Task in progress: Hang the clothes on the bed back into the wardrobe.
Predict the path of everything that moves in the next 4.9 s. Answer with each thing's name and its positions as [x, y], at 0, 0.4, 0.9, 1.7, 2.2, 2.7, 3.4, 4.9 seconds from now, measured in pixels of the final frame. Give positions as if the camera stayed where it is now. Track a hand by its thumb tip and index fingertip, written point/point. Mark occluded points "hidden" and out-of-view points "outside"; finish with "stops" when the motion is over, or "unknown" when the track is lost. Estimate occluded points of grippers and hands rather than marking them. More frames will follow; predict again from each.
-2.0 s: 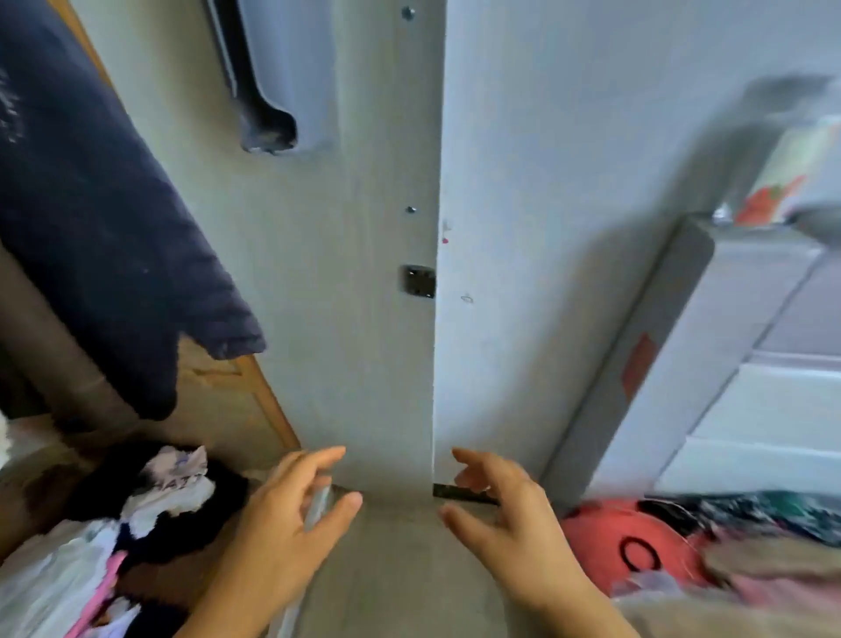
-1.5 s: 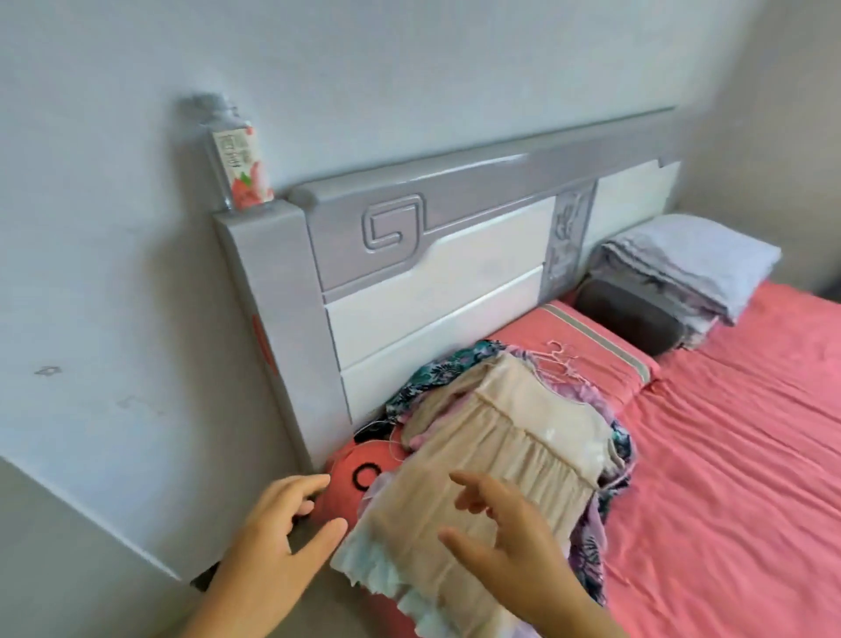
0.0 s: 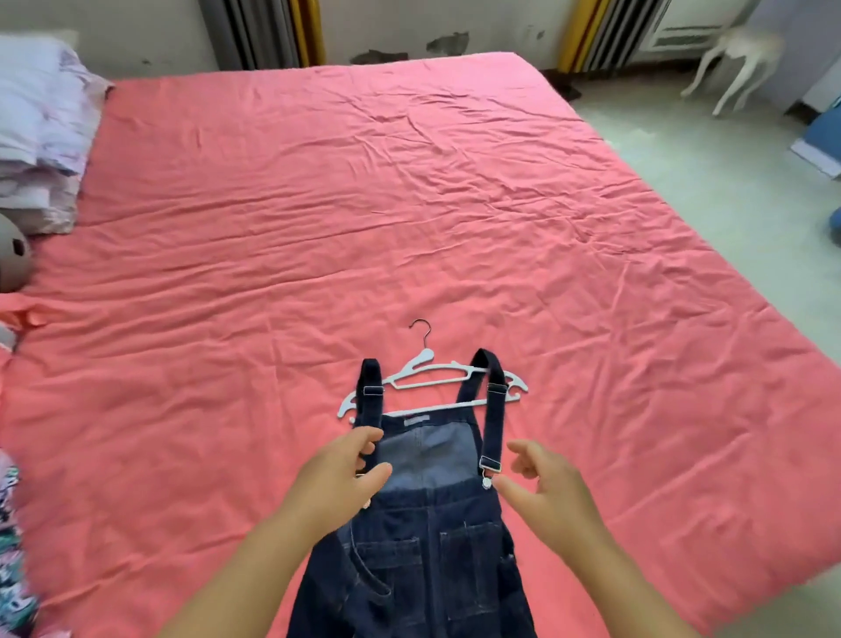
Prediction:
denim overalls on white hanger: [420, 513] [420, 513] [409, 484] [415, 454] [422, 467] [425, 471] [422, 475] [359, 526]
left hand: [386, 465]/[385, 430] [409, 398]/[400, 381] [402, 381]/[384, 359] [391, 342]/[388, 340] [361, 354]/[363, 338] [379, 378]/[373, 363] [367, 359]/[362, 360] outside
right hand: [495, 479]/[500, 450] [488, 398]/[488, 382] [471, 378]/[485, 347] [492, 353]/[496, 354] [506, 377]/[525, 385] [516, 373]/[519, 378] [517, 377]/[519, 370] [450, 362]/[462, 345]

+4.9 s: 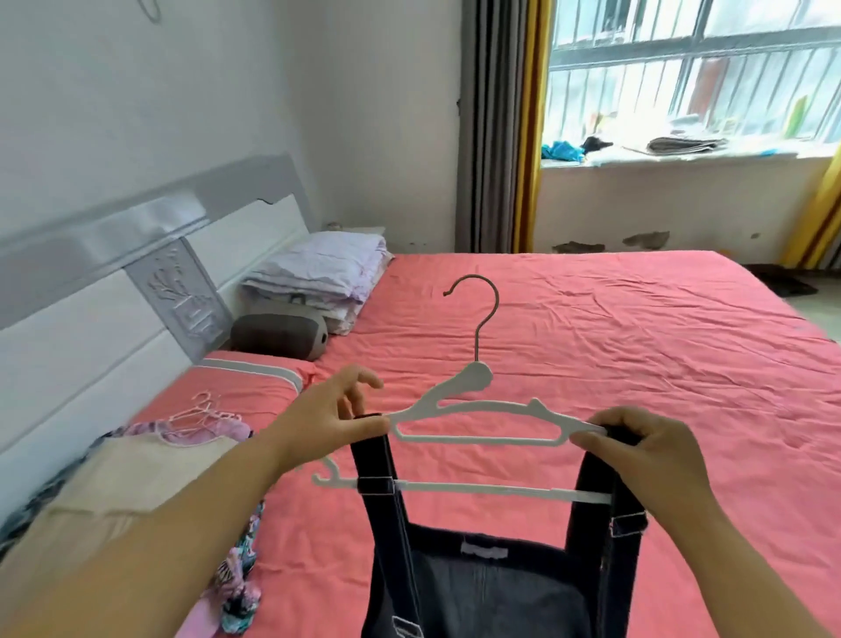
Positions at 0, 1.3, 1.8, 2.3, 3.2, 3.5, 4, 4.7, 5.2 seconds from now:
denim overalls on white hanger: [486, 566] outside hidden hidden hidden hidden hidden hidden hidden
right hand: [573, 440]/[579, 427] outside unknown

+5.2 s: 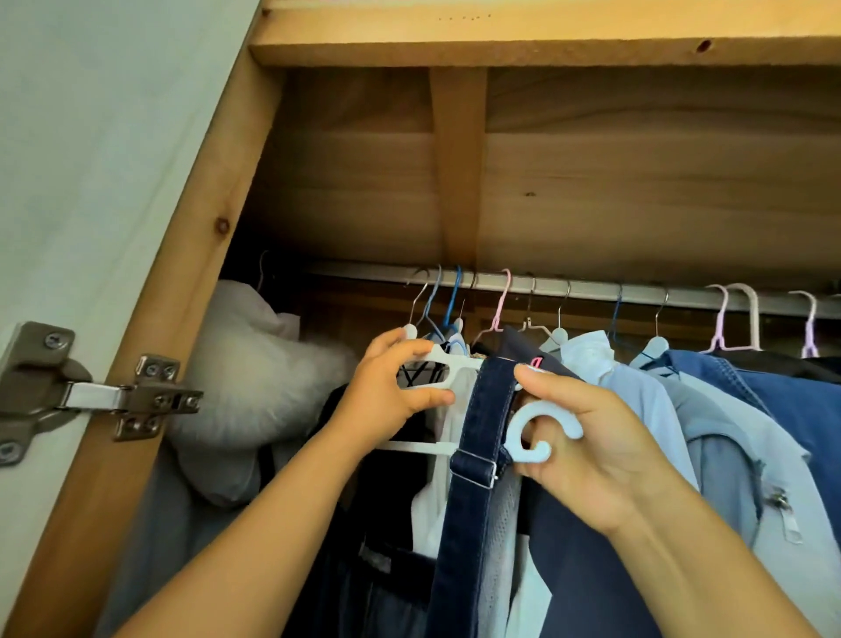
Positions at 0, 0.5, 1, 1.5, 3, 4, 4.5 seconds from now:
denim overalls on white hanger: [414, 553] [407, 495] [396, 450] [400, 466] outside hidden hidden
left hand: [450, 396]/[438, 347] [434, 370]/[430, 328] [423, 347]/[419, 309] [422, 363]/[415, 323] unknown
right hand: [507, 372]/[473, 365] [443, 355]/[452, 320] [425, 335]/[436, 297] [442, 340]/[444, 311] unknown

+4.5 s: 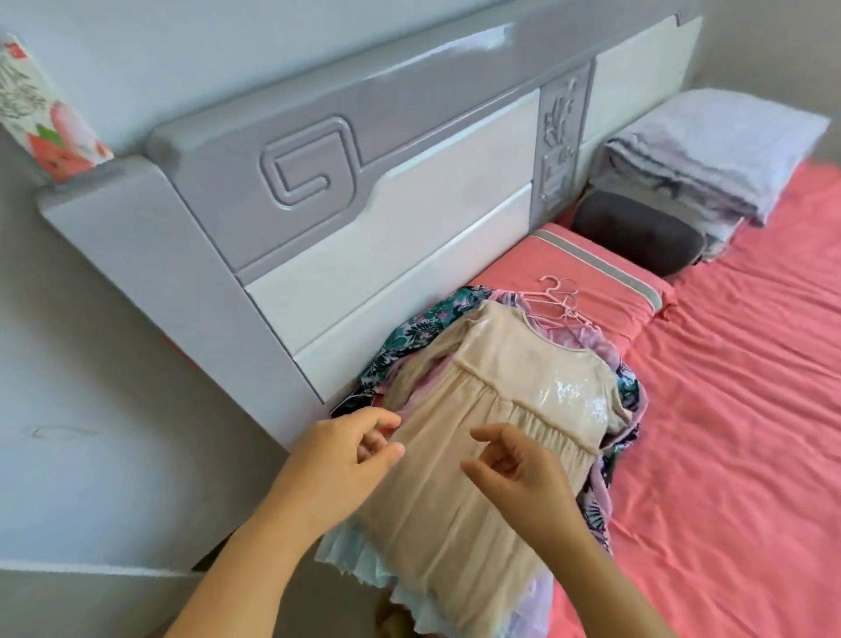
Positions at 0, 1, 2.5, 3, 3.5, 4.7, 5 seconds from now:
beige sequined dress on pink hanger: [480, 454] [516, 415] [456, 382] [120, 426] outside hidden hidden
left hand: [403, 442]/[410, 421] [531, 321]/[535, 312] [381, 237]/[391, 226] outside unknown
right hand: [460, 463]/[465, 437] [583, 354]/[589, 349] [521, 244]/[516, 218] [64, 240]/[16, 228] unknown

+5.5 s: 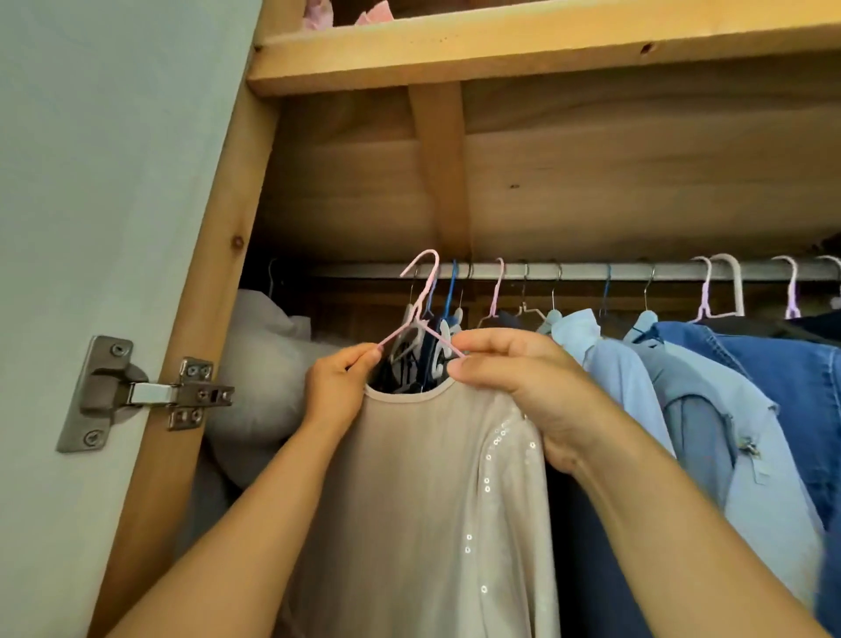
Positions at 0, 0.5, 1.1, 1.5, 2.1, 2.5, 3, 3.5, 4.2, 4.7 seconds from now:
beige sequined dress on pink hanger: [420, 513] [392, 490] [361, 444] [374, 433] [392, 430] [392, 440] [385, 475] [385, 475] [385, 475] hidden
left hand: [373, 350]/[377, 341] [372, 357]/[377, 343] [329, 341]/[344, 334] [329, 349]/[346, 357] [356, 360]/[364, 366] [355, 366]/[364, 374] [360, 397]/[370, 409] [397, 524]/[393, 499] unknown
right hand: [445, 369]/[441, 343] [376, 385]/[389, 330] [355, 316]/[390, 274] [369, 310]/[398, 279] [376, 337]/[400, 304] [375, 343]/[397, 311] [367, 383]/[415, 312] [406, 530]/[440, 433] unknown

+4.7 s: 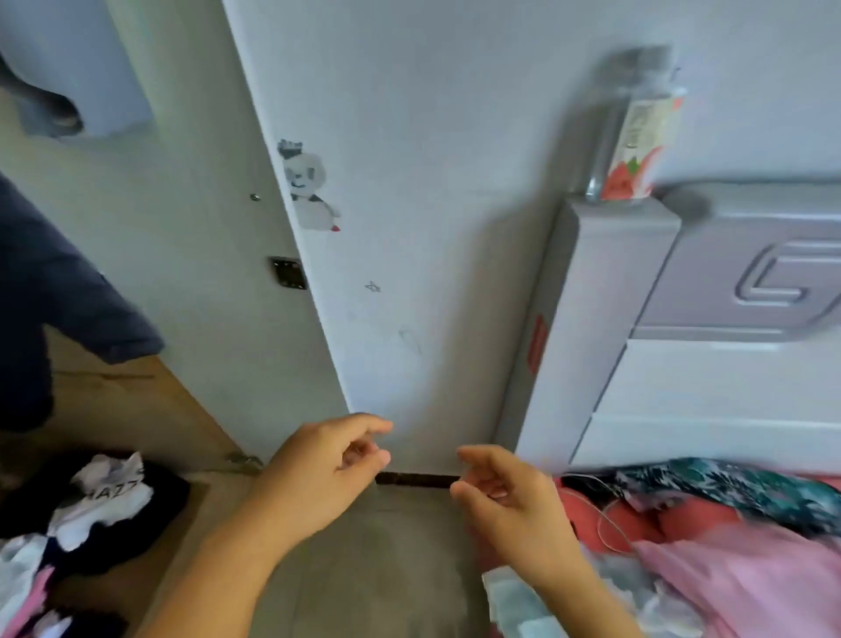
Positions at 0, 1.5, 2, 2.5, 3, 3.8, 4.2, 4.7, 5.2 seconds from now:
pink floral-sleeved jacket on wire hanger: [742, 553] [742, 553] outside outside outside outside [576, 429] [348, 356] [205, 366]
left hand: [388, 456]/[403, 431] outside outside outside outside outside [569, 211]/[568, 196] [39, 166]/[45, 140] outside
right hand: [452, 490]/[449, 462] outside outside outside outside outside outside [505, 203]/[495, 228] [195, 134]/[187, 154]

